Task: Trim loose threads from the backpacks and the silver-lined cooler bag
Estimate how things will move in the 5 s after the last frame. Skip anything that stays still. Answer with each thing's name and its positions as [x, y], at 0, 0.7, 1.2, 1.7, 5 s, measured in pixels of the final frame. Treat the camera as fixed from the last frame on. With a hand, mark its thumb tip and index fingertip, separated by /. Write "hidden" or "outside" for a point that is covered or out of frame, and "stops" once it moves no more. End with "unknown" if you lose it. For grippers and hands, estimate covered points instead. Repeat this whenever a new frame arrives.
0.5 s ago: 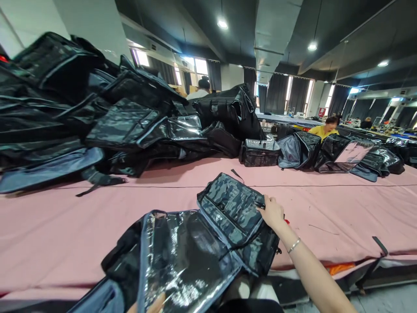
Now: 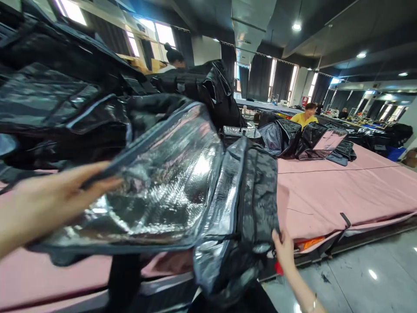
silver-lined camouflage cooler bag: [182, 200] [204, 251] [207, 258] [202, 276] [209, 255]
black and red thread snips: [278, 259] [277, 283] [298, 296] outside outside
right hand: [273, 232]/[271, 235] [266, 275]/[264, 295] [295, 289]/[289, 276] outside outside

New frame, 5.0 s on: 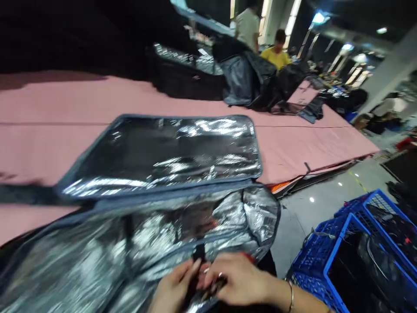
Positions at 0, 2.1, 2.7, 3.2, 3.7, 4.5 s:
silver-lined camouflage cooler bag: [156, 217] [159, 224] [155, 235] [154, 236] [150, 231] [170, 212]
black and red thread snips: [218, 283] [212, 272] [229, 267] [228, 264] [206, 267] [283, 234]
left hand: [204, 264]/[201, 277] [203, 290]/[198, 293] [198, 285]/[198, 289] [199, 286]/[200, 285] [198, 280]/[201, 280] [207, 253]/[205, 241]
right hand: [211, 290]/[204, 282] [201, 274]/[205, 274] [226, 275]/[221, 267] [223, 273]/[219, 263] [207, 271]/[202, 269] [275, 228]/[278, 230]

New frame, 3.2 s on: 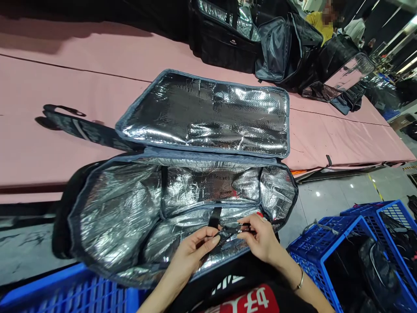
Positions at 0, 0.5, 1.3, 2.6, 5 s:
silver-lined camouflage cooler bag: [186, 187] [182, 181] [200, 170] [215, 165] [195, 181]
black and red thread snips: [244, 228] [224, 224] [296, 217] [305, 214] hidden
left hand: [218, 238]/[218, 237] [218, 233]/[219, 233] [227, 213]/[225, 203] [288, 208]/[286, 208] [199, 173]/[204, 181]
right hand: [239, 234]/[236, 225] [224, 228]/[221, 225] [290, 209]/[292, 212] [303, 216]/[302, 210] unknown

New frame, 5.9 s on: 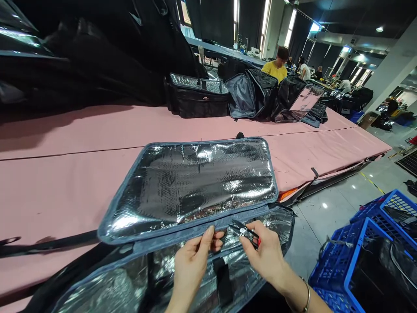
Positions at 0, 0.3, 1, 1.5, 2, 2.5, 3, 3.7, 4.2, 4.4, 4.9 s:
silver-lined camouflage cooler bag: [182, 243] [181, 242] [178, 239] [182, 242] [182, 244] [187, 243] [188, 236] stops
black and red thread snips: [246, 233] [249, 229] [252, 231] [247, 234] [238, 232] [251, 221] [244, 197] [241, 194] [236, 192] [235, 192] [223, 197]
left hand: [215, 230]/[219, 236] [216, 229]/[219, 236] [216, 229]/[218, 235] [217, 228]/[220, 236] [216, 229]/[219, 237] [216, 232]/[219, 236] [219, 209]/[219, 212] [211, 198]/[212, 206] [210, 199]/[210, 208] [210, 200]/[209, 209] [209, 203]/[212, 209]
right hand: [243, 238]/[245, 233] [248, 236]/[249, 231] [252, 236]/[249, 232] [246, 239]/[246, 235] [239, 239]/[237, 236] [250, 225]/[247, 220] [240, 203]/[237, 203] [236, 200]/[236, 194] [237, 195]/[231, 195] [238, 193]/[233, 195] [226, 201]/[224, 195]

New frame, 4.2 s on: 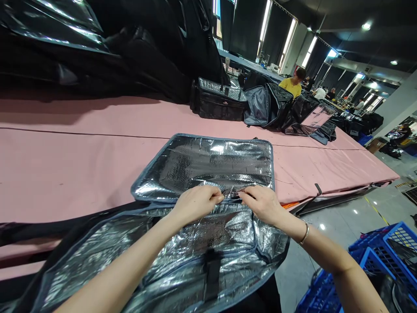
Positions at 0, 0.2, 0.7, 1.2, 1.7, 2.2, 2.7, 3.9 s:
silver-lined camouflage cooler bag: [192, 226] [191, 226] [192, 228] [191, 229] [187, 224] [187, 224] [187, 225] [183, 229]
black and red thread snips: [244, 194] [243, 194] [230, 197] [231, 196] [246, 195] [250, 199] [251, 195] [246, 199]
left hand: [219, 197]/[216, 206] [219, 198]/[216, 207] [217, 200]/[218, 207] [216, 199]/[219, 205] [226, 207]/[226, 205] [230, 210]/[228, 216] [229, 216]/[226, 225] [222, 215]/[220, 220]
right hand: [244, 198]/[239, 196] [245, 196]/[240, 196] [233, 201]/[231, 195] [234, 199]/[233, 196] [240, 201]/[242, 202] [251, 198]/[251, 197] [243, 199]/[244, 198] [241, 200]/[240, 199]

